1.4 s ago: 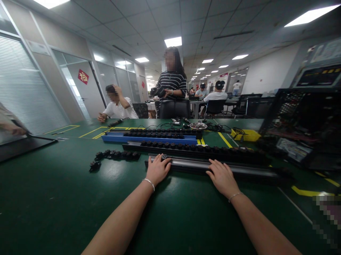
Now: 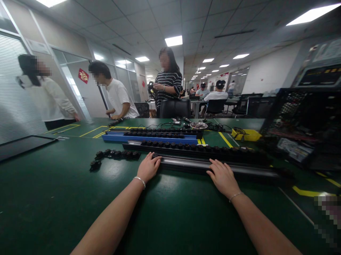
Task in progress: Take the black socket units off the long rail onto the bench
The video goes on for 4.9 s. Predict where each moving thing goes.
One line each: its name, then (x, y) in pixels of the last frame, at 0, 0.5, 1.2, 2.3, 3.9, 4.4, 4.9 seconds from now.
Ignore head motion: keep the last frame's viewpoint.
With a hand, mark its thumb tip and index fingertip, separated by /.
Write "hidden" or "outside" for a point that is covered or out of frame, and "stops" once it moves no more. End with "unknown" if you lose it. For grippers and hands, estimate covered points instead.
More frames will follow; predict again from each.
black socket unit: (155, 156) (151, 155) (126, 153) hidden (106, 163) stops
black socket unit: (286, 174) (286, 174) (286, 174) (286, 174) hidden (278, 171) hidden
left hand: (159, 160)/(161, 157) (154, 160)/(156, 156) (130, 157)/(131, 154) (126, 156)/(122, 151) (177, 171)/(174, 164) stops

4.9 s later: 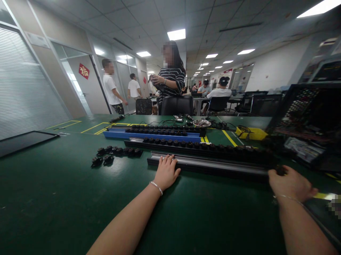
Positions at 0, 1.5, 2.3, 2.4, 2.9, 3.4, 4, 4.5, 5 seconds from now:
black socket unit: hidden (260, 168) (247, 166) (246, 166) (240, 165) (236, 165) (234, 164) (232, 164) (231, 164)

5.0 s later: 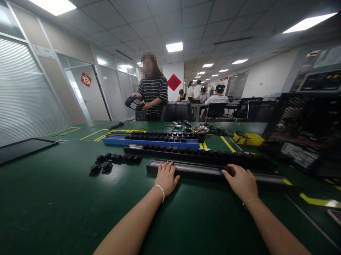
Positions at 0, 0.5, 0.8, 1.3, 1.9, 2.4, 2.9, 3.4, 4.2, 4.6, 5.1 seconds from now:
black socket unit: (229, 171) (226, 170) (225, 170) (222, 170) (217, 168) (215, 169) (212, 168) (207, 169) (198, 167) (197, 167) (193, 167)
right hand: (225, 170)/(227, 168) (221, 170)/(223, 167) (221, 170)/(223, 167) (219, 170)/(221, 166) (217, 171)/(217, 166) (219, 169)/(218, 171) (218, 171)/(215, 172) (214, 172)/(210, 172) (207, 175)/(202, 171) (205, 176)/(200, 171) (206, 178)/(199, 169)

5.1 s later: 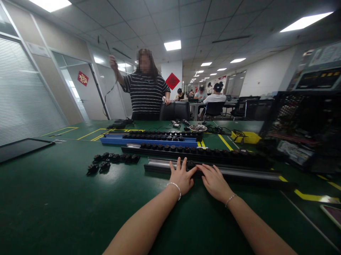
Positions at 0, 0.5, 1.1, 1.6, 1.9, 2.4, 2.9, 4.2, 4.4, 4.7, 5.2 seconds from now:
black socket unit: (191, 166) (191, 165) (191, 165) (185, 164) (181, 164) (176, 163) (172, 162) (159, 161) (157, 160) (153, 160) (148, 159)
left hand: (193, 181)/(197, 166) (197, 180)/(198, 166) (200, 176)/(197, 166) (192, 172)/(190, 164) (189, 171)/(187, 164) (183, 169)/(182, 164) (177, 168)/(177, 163) (162, 166)/(164, 162) (161, 166)/(162, 162) (157, 165)/(159, 161) (151, 164)/(153, 160)
right hand: (204, 176)/(196, 167) (205, 176)/(204, 167) (206, 176)/(205, 171) (205, 175)/(206, 172) stops

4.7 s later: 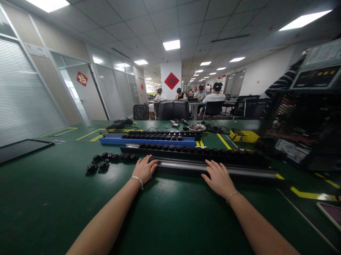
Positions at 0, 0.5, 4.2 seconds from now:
black socket unit: (152, 159) (147, 159) (116, 166)
long black rail with socket units: (196, 152) (196, 152) (215, 183)
left hand: (156, 164)/(158, 161) (150, 164)/(152, 160) (125, 189)/(127, 186)
right hand: (203, 174)/(205, 173) (203, 174)/(205, 173) (327, 173)/(317, 175)

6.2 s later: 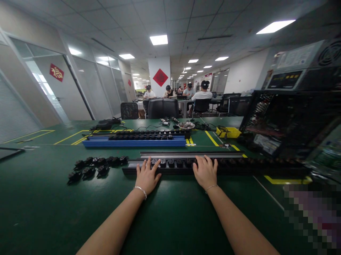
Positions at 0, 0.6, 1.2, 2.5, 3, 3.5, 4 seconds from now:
black socket unit: (155, 163) (153, 162) (151, 162) (144, 162) (140, 162) (138, 161) (136, 161)
left hand: (159, 174)/(159, 160) (156, 170)/(157, 158) (156, 171)/(156, 161) (149, 165)/(148, 160) (146, 165)/(144, 160) (143, 164)/(142, 160) (142, 164)/(140, 160)

